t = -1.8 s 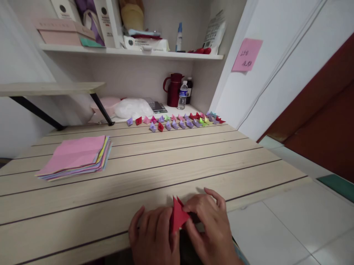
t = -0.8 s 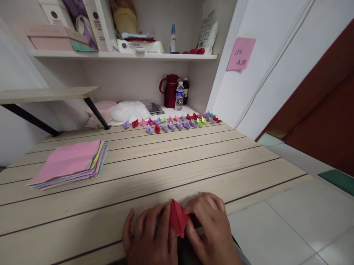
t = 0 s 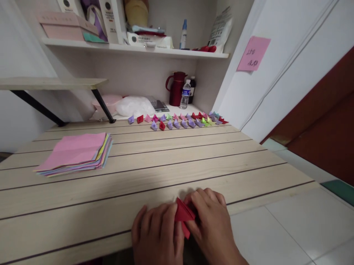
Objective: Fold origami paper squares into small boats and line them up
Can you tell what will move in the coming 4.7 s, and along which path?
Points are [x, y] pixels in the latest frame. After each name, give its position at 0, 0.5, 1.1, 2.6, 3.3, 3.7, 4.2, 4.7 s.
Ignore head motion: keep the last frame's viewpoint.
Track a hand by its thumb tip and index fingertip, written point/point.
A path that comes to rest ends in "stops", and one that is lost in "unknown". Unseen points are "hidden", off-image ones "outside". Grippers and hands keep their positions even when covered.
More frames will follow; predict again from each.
left hand: [172, 219]/[176, 206] [176, 217]/[165, 197] [168, 217]/[174, 211] [176, 232]/[180, 213] [174, 221]/[175, 216] [167, 218]/[174, 211] [166, 213]/[171, 204] [167, 219]/[172, 208]
right hand: [187, 209]/[187, 210] [193, 206]/[187, 205] [194, 210]/[184, 207] [200, 218]/[187, 206] [190, 223]/[182, 210] [190, 213]/[185, 213] [187, 206]/[187, 208] [187, 207]/[186, 209]

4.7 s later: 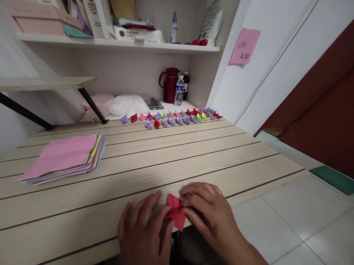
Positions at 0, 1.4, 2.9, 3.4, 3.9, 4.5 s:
red folded origami paper: [175, 211] [177, 215] [170, 216] [196, 210] [191, 217] [172, 220]
left hand: [164, 220]/[168, 208] [166, 208]/[162, 212] unknown
right hand: [183, 205]/[182, 208] [181, 201]/[186, 203] [182, 230]/[169, 214] [197, 206]/[194, 207] [206, 220]/[192, 203] [188, 231]/[175, 216]

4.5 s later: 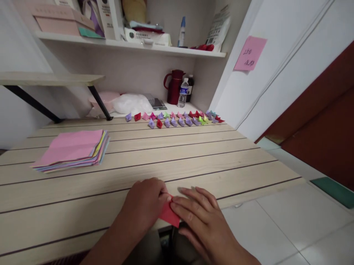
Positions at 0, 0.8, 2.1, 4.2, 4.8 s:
red folded origami paper: [170, 213] [173, 220] [172, 212] [189, 178] [158, 130]
left hand: [165, 194]/[166, 202] [161, 232]/[171, 218] [164, 210]/[160, 217] [145, 191]/[139, 174] [157, 134]/[152, 128]
right hand: [184, 224]/[173, 209] [182, 222]/[174, 217] [180, 208]/[179, 204] [193, 183]/[195, 185] [159, 130]/[160, 132]

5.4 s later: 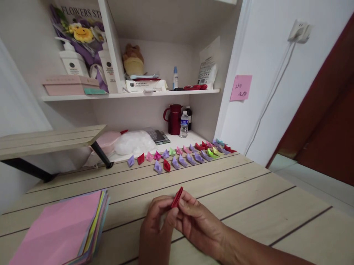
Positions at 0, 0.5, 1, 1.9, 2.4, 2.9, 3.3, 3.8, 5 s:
red folded origami paper: [177, 198] [181, 217] [182, 220] [181, 212] [185, 220] [187, 216] [184, 216] [178, 218] [176, 213]
left hand: [177, 209]/[175, 204] [179, 213]/[181, 212] [178, 212]/[182, 216] [176, 208]/[176, 212] [183, 215]/[189, 212] [184, 217]/[187, 207] [188, 222]/[186, 203] [180, 216]/[186, 222] [176, 209]/[178, 214]
right hand: [179, 204]/[179, 201] [190, 190]/[179, 183] [185, 221]/[174, 201] [183, 213]/[182, 205] [185, 217]/[187, 219] [193, 217]/[192, 217] [193, 217]/[191, 219] [185, 217]/[183, 218] [177, 209]/[177, 212]

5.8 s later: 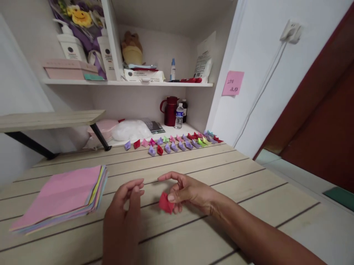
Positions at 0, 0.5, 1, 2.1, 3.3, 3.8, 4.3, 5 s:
red folded origami paper: [166, 203] [179, 240] [180, 235] [177, 237] [180, 243] outside outside outside
right hand: [168, 205]/[160, 183] [185, 233]/[176, 230] [191, 233]/[182, 222] [187, 251]/[174, 244] outside/[179, 248] outside outside outside

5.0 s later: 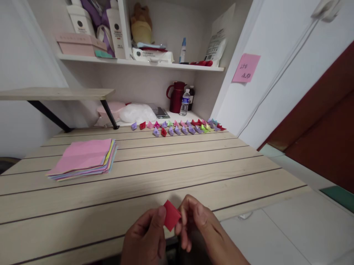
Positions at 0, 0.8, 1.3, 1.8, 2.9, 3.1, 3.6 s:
red folded origami paper: [171, 215] [181, 224] [185, 206] [160, 187] [171, 146] [171, 145] [168, 148]
left hand: [166, 208]/[165, 241] [178, 212]/[175, 238] unknown
right hand: [193, 204]/[180, 231] [188, 212]/[192, 242] [195, 200]/[194, 225] [191, 193]/[187, 175] [173, 144]/[171, 143] [173, 143]/[171, 143] [170, 146]/[169, 147]

